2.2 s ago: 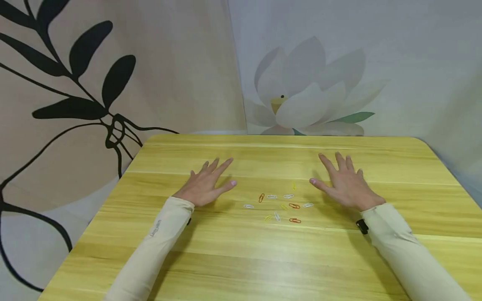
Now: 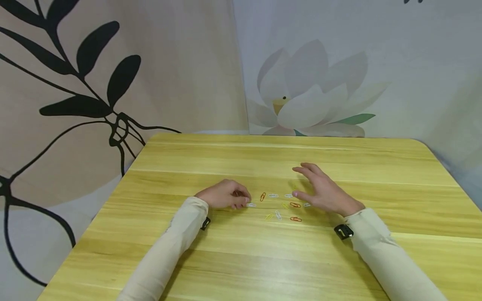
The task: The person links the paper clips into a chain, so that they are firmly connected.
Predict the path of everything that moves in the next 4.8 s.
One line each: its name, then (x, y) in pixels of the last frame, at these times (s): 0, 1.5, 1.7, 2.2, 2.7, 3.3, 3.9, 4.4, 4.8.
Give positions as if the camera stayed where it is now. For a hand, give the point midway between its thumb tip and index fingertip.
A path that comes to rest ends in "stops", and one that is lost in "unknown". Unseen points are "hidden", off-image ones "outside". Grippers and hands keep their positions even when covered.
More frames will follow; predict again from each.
white paper clip: (251, 205) (252, 205) (251, 205) (250, 198) (252, 194) (253, 196) (257, 200) (259, 198) (261, 197)
yellow paper clip: (270, 217) (270, 217) (270, 217) (270, 217) hidden hidden (269, 208) (270, 200) (269, 199)
left hand: (245, 201) (245, 207) (243, 206) (242, 200) (243, 196) (245, 197) (250, 200) (254, 198) (257, 196)
right hand: (289, 181) (276, 201) (273, 208) (267, 216) (267, 217) (271, 216) (266, 206) (265, 194) (263, 193)

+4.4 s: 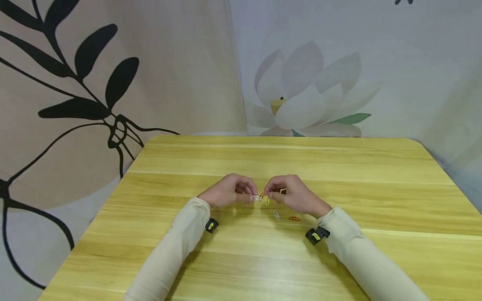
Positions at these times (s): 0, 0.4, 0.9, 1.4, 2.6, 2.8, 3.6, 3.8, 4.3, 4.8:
red paper clip: (294, 218) (294, 218) (294, 218) (294, 218) (294, 218) (294, 218) (294, 218) (294, 218) (291, 218) (286, 210)
right hand: (262, 195) (260, 194) (259, 192) (255, 195) (261, 190) (261, 191) (277, 210) (283, 216) (289, 220) (288, 216)

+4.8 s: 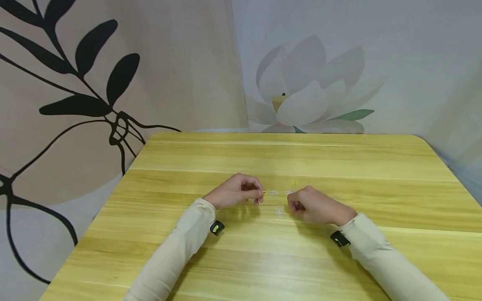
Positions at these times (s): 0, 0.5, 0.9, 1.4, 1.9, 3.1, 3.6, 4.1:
yellow paper clip: (266, 192) (268, 194) (268, 195) (269, 193) (268, 193) (266, 195) (263, 203) (259, 202)
red paper clip: (288, 207) (283, 199) (277, 195) (274, 190) stops
right hand: (290, 213) (278, 199) (275, 196) (270, 192) (267, 192) (272, 192) stops

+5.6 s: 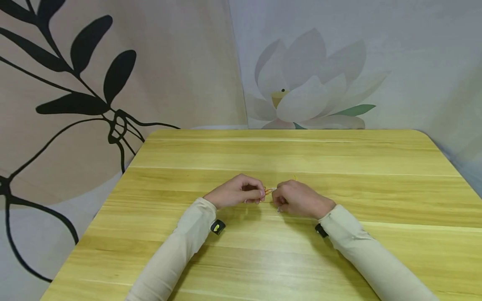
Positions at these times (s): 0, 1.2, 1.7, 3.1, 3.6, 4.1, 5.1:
white paper clip: (279, 210) (276, 196) (274, 192) stops
right hand: (274, 210) (271, 196) (270, 195) (267, 192) (271, 192) (278, 185) (292, 192)

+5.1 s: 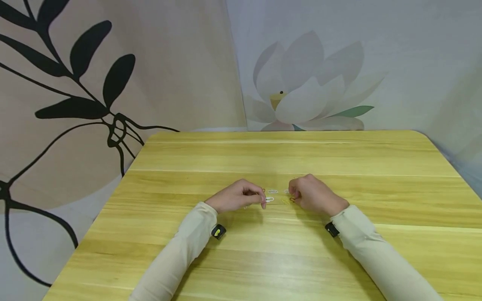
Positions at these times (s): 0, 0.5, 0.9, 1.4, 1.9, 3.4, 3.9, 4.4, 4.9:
red paper clip: (292, 199) hidden hidden hidden (277, 194) (271, 197) stops
right hand: (290, 198) (290, 196) (282, 197) (281, 208) (275, 195) (267, 199) (270, 198) (280, 190) (296, 192)

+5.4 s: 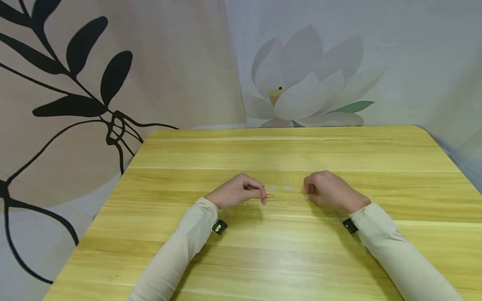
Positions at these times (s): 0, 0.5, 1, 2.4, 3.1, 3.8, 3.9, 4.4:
white paper clip: (245, 204) (244, 203) (246, 204) (248, 205) (250, 206) (252, 211) (250, 208) hidden
white paper clip: (307, 197) (306, 197) (303, 194) (288, 190) (274, 189) (272, 190) stops
right hand: (304, 196) (305, 196) (303, 194) (281, 192) (268, 191) (268, 188) (268, 187) (275, 183)

